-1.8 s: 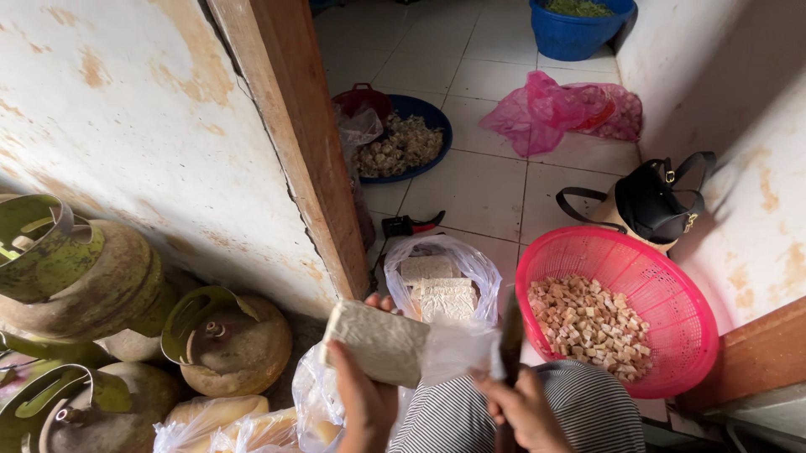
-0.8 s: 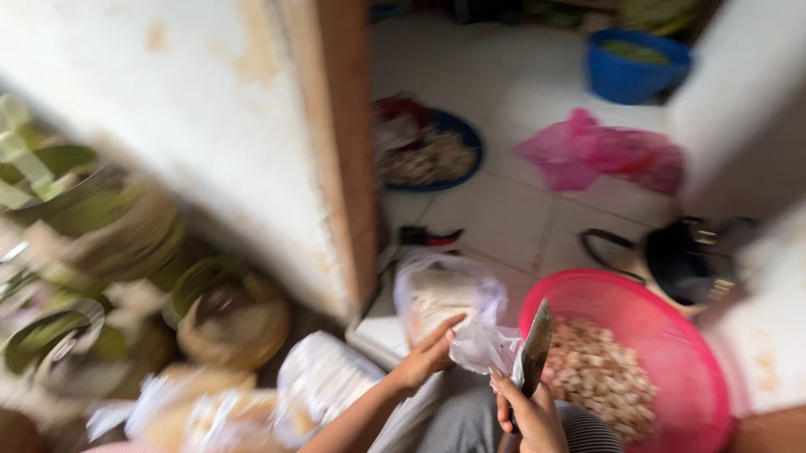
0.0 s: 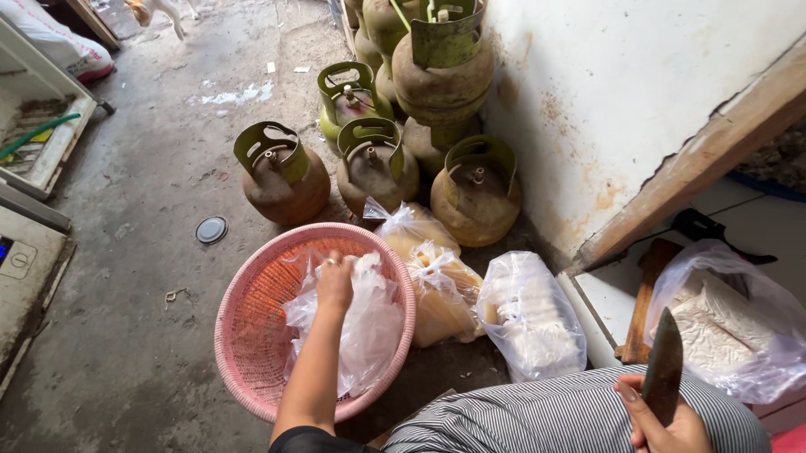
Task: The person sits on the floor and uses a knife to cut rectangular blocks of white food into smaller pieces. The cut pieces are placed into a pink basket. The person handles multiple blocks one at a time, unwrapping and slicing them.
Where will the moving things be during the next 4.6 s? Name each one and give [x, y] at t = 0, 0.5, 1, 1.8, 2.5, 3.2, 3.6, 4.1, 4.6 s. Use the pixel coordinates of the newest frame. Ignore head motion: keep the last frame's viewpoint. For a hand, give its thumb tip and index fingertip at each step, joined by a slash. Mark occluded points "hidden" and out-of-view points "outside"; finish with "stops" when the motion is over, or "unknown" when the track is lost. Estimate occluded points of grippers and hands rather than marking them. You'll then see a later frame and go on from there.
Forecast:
knife with wooden handle: [661, 380] [658, 402] [659, 441] [644, 419] [647, 392] outside outside [734, 430] [738, 410]
clear plastic wrapper: [359, 277] [363, 303] hidden hidden hidden hidden hidden hidden hidden
white tempeh block: hidden hidden hidden hidden [539, 315] [647, 401] [655, 414] [666, 394] [679, 371]
clear plastic wrapper: hidden hidden hidden hidden [539, 315] [649, 399] [661, 414] [672, 394] [684, 372]
left hand: [346, 272]/[350, 251] [388, 275]/[366, 250] [502, 316]/[507, 290] [520, 319]/[504, 303] [516, 292]/[517, 291] [644, 354]/[644, 352] [669, 395]/[670, 387] [699, 378]/[709, 368] [686, 343]/[693, 333]
right hand: [624, 394]/[622, 388] [625, 404]/[616, 403] [625, 429]/[617, 428] [615, 420]/[609, 418] [606, 386]/[631, 370] outside outside outside/[757, 433] outside/[750, 407]

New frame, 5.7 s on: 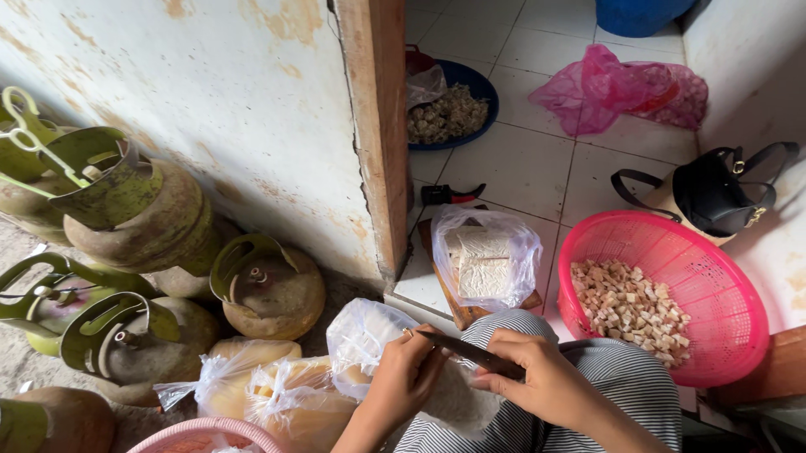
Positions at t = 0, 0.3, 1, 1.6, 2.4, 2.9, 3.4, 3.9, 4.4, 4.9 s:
knife with wooden handle: [485, 359] [499, 366] [506, 358] [547, 391] [507, 374] [504, 399] [527, 407] [517, 402] [568, 417] [525, 399]
white tempeh block: [458, 400] [462, 411] [490, 414] [492, 443] [490, 441] [479, 447] [484, 409] [474, 433] [498, 444] outside
clear plastic wrapper: [458, 396] [462, 406] [487, 409] [486, 433] [490, 433] [479, 447] [487, 418] [479, 430] [498, 440] [488, 449]
left hand: [447, 350]/[443, 349] [451, 348]/[454, 357] [483, 386]/[483, 378] [451, 419]/[447, 415] [487, 426]/[480, 427] outside/[474, 451] outside/[478, 433] outside/[491, 430] outside outside/[493, 452]
right hand: [476, 387]/[487, 374] [487, 393]/[477, 372] [492, 379]/[490, 384] [535, 419]/[535, 434] [500, 395]/[493, 399] outside/[510, 442] [499, 449]/[520, 439] [500, 443]/[509, 437] outside [512, 452]/[515, 429]

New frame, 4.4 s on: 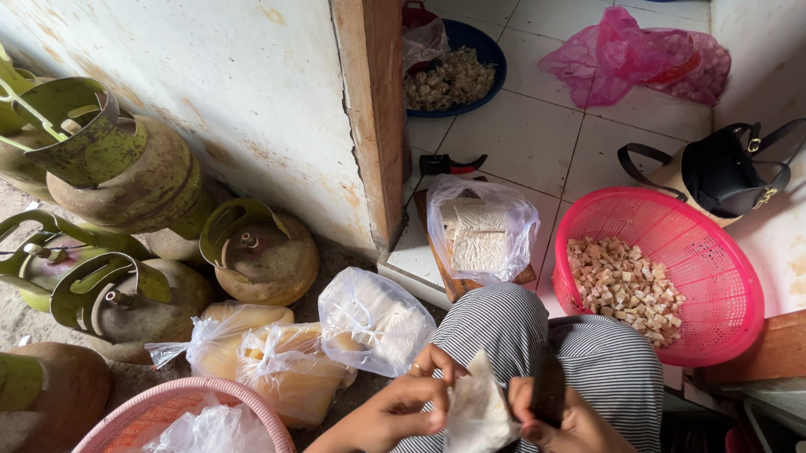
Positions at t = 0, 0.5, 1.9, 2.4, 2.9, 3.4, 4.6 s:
knife with wooden handle: [548, 390] [507, 371] [539, 381] [530, 388] [528, 386] [526, 384] [552, 341]
white tempeh block: [476, 413] [464, 422] [480, 392] [467, 400] [459, 375] [428, 315] [476, 290]
clear plastic wrapper: [476, 409] [468, 417] [482, 394] [470, 394] [483, 380] [488, 352] [542, 304]
left hand: [444, 429]/[433, 427] [481, 443]/[471, 420] [475, 348]/[476, 347] [465, 353]/[468, 362] [438, 347]/[448, 342] [390, 281]/[412, 273] [434, 266]/[452, 260]
right hand: [520, 434]/[537, 426] [491, 421]/[495, 399] [510, 409]/[510, 375] [492, 413]/[515, 404] [500, 395]/[518, 411] [488, 390]/[506, 388] [517, 331]/[522, 323]

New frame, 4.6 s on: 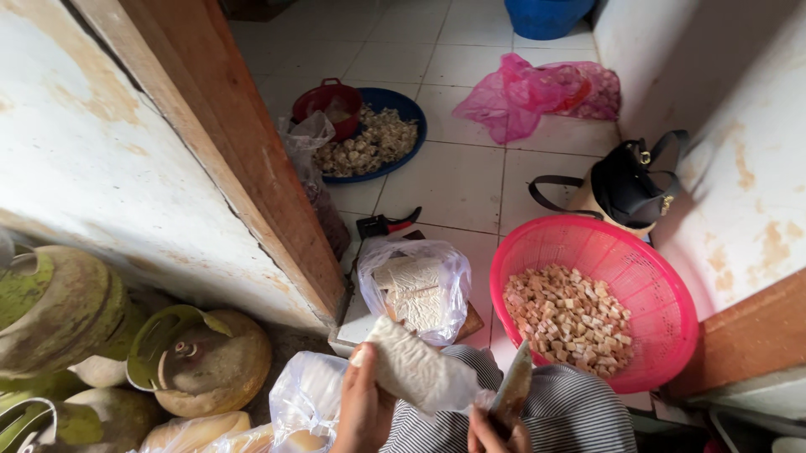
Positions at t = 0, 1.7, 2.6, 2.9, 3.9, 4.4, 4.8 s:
knife with wooden handle: [510, 396] [443, 343] [436, 374] [443, 365] [417, 375] [442, 387] [441, 397]
white tempeh block: [411, 365] [399, 279] stops
clear plastic wrapper: [451, 388] outside stops
white tempeh block: hidden hidden hidden hidden [313, 423] outside outside
clear plastic wrapper: hidden hidden hidden hidden [313, 423] [391, 452] [397, 450]
left hand: [365, 348]/[385, 335] outside [319, 435]/[319, 431] [327, 422]/[326, 420] [271, 410]/[273, 405] [357, 441]/[357, 432] [366, 428]/[366, 423]
right hand: [473, 394]/[476, 383] [412, 362]/[412, 346] [423, 396]/[417, 394] [432, 389]/[426, 389] [404, 404]/[401, 391] [414, 426]/[411, 413] [414, 436]/[412, 418]

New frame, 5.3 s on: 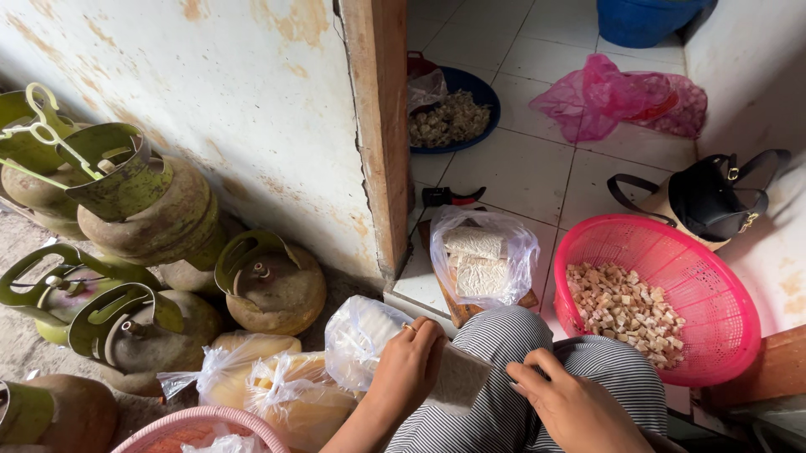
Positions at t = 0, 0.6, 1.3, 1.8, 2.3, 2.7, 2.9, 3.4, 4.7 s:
knife with wooden handle: hidden hidden [471, 331] [474, 326] [481, 345] [487, 363] [493, 358] [489, 362] [543, 356]
white tempeh block: [458, 377] [447, 372] [455, 346] [461, 351] [401, 328] [468, 392] [477, 391] [491, 347] [507, 350]
clear plastic wrapper: [458, 375] [447, 369] [455, 343] [461, 348] [401, 328] [468, 389] [477, 389] [491, 347] [507, 350]
left hand: [443, 340]/[438, 339] [444, 342]/[436, 337] [447, 331]/[452, 314] [453, 323]/[454, 314] [373, 303]/[374, 300] [453, 348]/[452, 343] [467, 348]/[464, 344] [496, 307]/[493, 303] [511, 377]/[498, 316]
right hand: [518, 393]/[511, 368] [531, 395]/[507, 366] [506, 358]/[498, 343] [515, 348]/[509, 334] [583, 337]/[589, 319] [472, 369]/[474, 354] [481, 364]/[489, 360] [494, 371]/[508, 367] [505, 378]/[506, 369]

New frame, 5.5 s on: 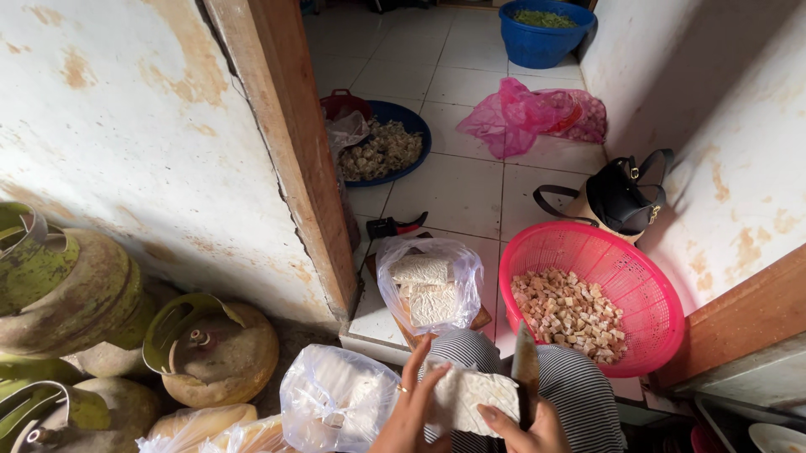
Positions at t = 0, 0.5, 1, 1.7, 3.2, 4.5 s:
knife with wooden handle: [525, 377] [526, 369] [510, 357] [536, 361] [471, 277] [426, 319]
white tempeh block: [474, 400] [479, 421] [464, 405] [484, 355] [426, 270] [421, 270]
clear plastic wrapper: [471, 400] [471, 424] [430, 424] [442, 385] [330, 374] [300, 442]
left hand: [446, 438]/[450, 364] [438, 426]/[445, 415] [415, 391]/[429, 385] [421, 397]/[420, 377] [325, 370]/[326, 373] [307, 434]/[304, 425]
right hand: [490, 415]/[485, 394] [507, 413]/[501, 400] [484, 401]/[482, 394] [508, 365]/[508, 359] [448, 255]/[454, 247] [410, 319]/[405, 324]

